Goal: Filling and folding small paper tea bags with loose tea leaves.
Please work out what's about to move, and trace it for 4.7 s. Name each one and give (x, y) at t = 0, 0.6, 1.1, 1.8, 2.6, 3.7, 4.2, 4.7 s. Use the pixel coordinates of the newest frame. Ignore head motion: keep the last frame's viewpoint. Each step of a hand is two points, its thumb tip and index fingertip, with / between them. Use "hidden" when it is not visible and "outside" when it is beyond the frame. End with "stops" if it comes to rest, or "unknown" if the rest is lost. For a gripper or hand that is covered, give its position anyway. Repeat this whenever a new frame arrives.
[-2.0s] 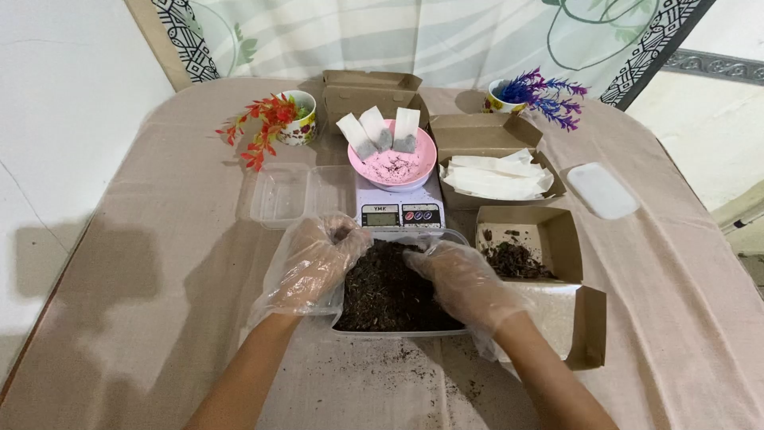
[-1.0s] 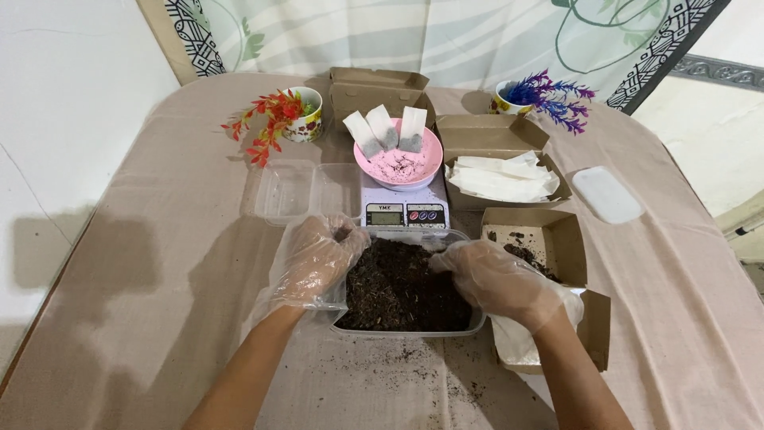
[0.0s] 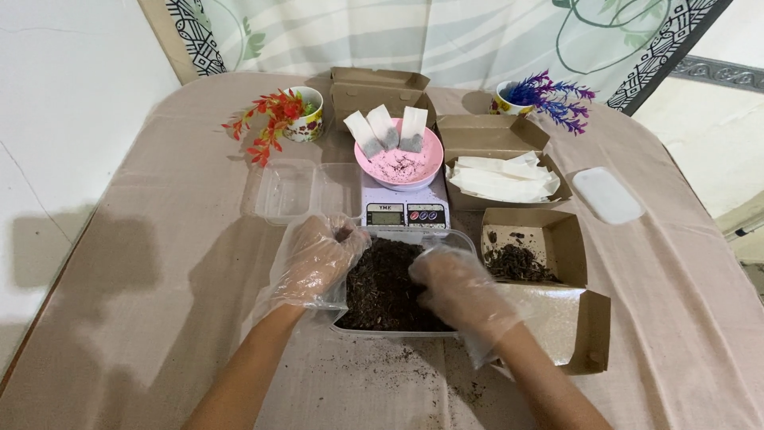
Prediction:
small bunch of dark tea stems: (343, 235) (344, 236) (352, 239) (374, 255) (370, 253) (375, 254) hidden hidden
left hand: (365, 232)/(356, 239) (366, 228)/(349, 245) (384, 227)/(372, 246) (407, 263)/(395, 269) (395, 255)/(387, 264) (404, 257)/(395, 259) (372, 246)/(351, 255) (358, 241)/(347, 251)
right hand: (421, 294)/(419, 280) (433, 273)/(413, 264) (415, 270)/(407, 272) (397, 261)/(400, 259) (417, 265)/(414, 271) (443, 248)/(433, 243) (446, 265)/(433, 254) (407, 264)/(405, 260)

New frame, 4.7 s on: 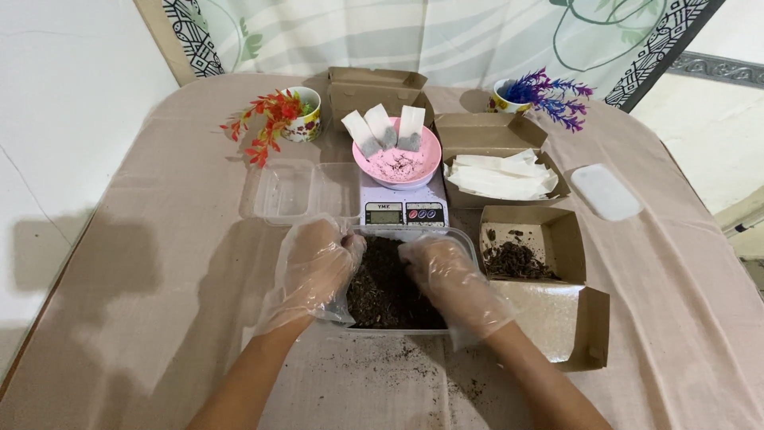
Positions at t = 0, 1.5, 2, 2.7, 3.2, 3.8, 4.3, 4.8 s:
left hand: (356, 240)/(346, 249) (355, 246)/(331, 255) (298, 253)/(343, 243) (362, 244)/(343, 254) stops
right hand: (406, 262)/(404, 258) (416, 267)/(406, 259) (428, 262)/(418, 263) (424, 256)/(406, 254) (431, 243)/(422, 238) (469, 227)/(467, 221) (409, 264)/(404, 257) (423, 251)/(416, 244)

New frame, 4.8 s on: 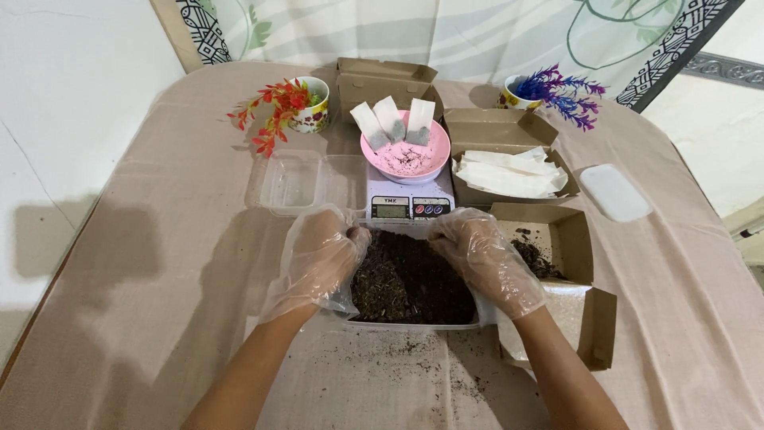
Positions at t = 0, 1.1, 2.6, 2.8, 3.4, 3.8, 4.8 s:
left hand: (364, 237)/(345, 245) (367, 232)/(349, 245) (365, 233)/(347, 243) (364, 235)/(346, 246) (362, 238)/(346, 251) (365, 234)/(348, 248) (376, 218)/(367, 220)
right hand: (431, 247)/(425, 240) (421, 250)/(422, 237) (443, 257)/(444, 252) (444, 258)/(440, 256) (438, 257)/(437, 259) (428, 244)/(430, 239) (421, 263)/(420, 255)

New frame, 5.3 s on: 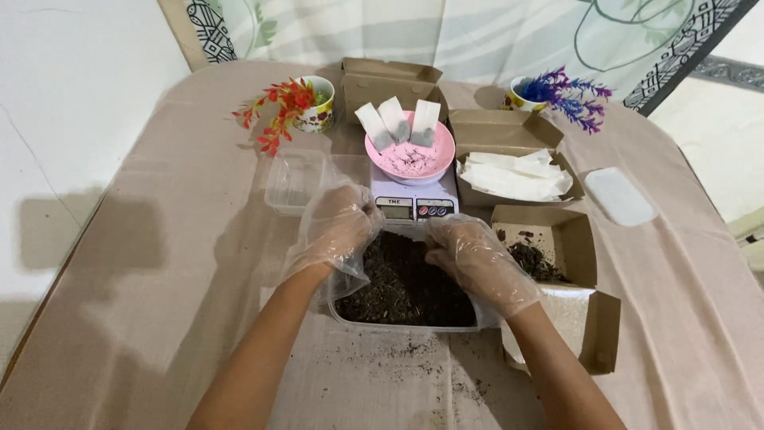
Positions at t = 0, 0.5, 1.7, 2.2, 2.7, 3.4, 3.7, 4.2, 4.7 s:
right hand: (431, 258)/(423, 246) (435, 250)/(429, 250) (433, 269)/(432, 263) (442, 252)/(434, 249) (434, 264)/(433, 256) (443, 255)/(438, 261) (438, 264)/(435, 269) (430, 272)/(428, 261) (436, 262)/(431, 259)

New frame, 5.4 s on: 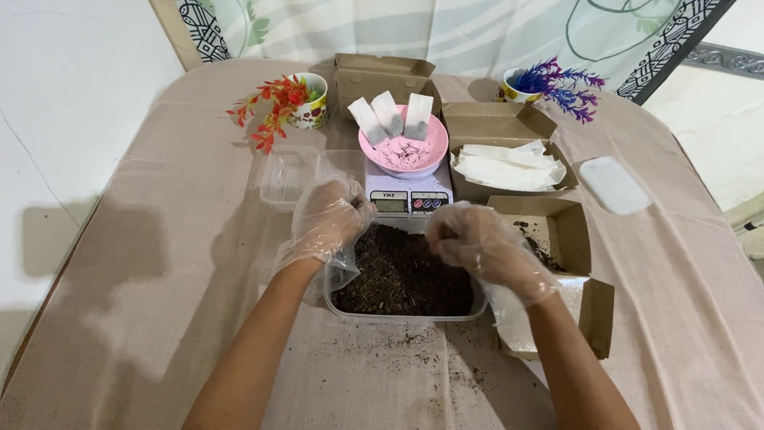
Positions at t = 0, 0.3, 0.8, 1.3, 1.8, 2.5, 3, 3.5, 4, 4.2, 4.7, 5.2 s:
left hand: (364, 208)/(364, 214) (367, 207)/(364, 214) (362, 213)/(357, 222) (363, 208)/(359, 208) (362, 217)/(356, 223) (366, 207)/(363, 210) (364, 204)/(360, 211) (363, 210)/(361, 213) (365, 215)/(353, 225) (362, 211)/(359, 216) (366, 201)/(358, 207) (363, 206)/(357, 214)
right hand: (438, 247)/(431, 247) (510, 226)/(506, 228) (490, 233)/(482, 227) (437, 254)/(434, 248) (425, 250)/(415, 246) (414, 246)/(417, 246) (431, 242)/(425, 236) (424, 254)/(418, 241) (440, 259)/(435, 258) (433, 276)/(428, 268) (437, 242)/(436, 254) (420, 253)/(414, 254)

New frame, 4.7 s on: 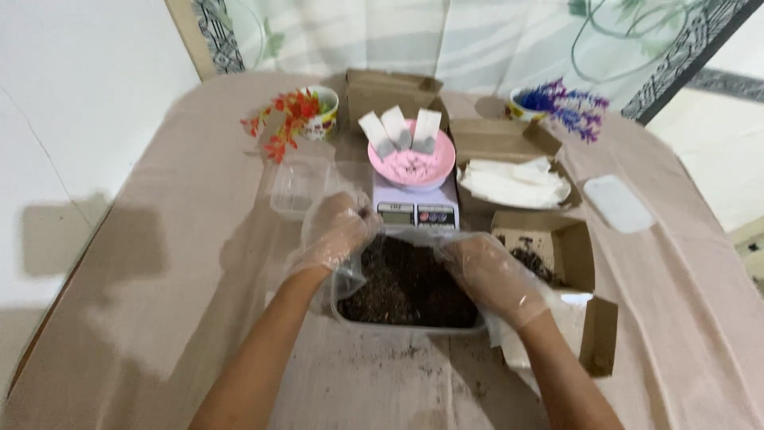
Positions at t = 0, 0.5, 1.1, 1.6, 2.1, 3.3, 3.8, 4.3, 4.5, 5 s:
right hand: (443, 259)/(443, 271) (427, 269)/(421, 270) (445, 262)/(440, 261) (441, 269)/(440, 267) (437, 278)/(440, 278) (426, 264)/(420, 262) (455, 240)/(450, 249) (530, 234)/(533, 239) (478, 253)/(468, 243) (444, 274)/(440, 275)

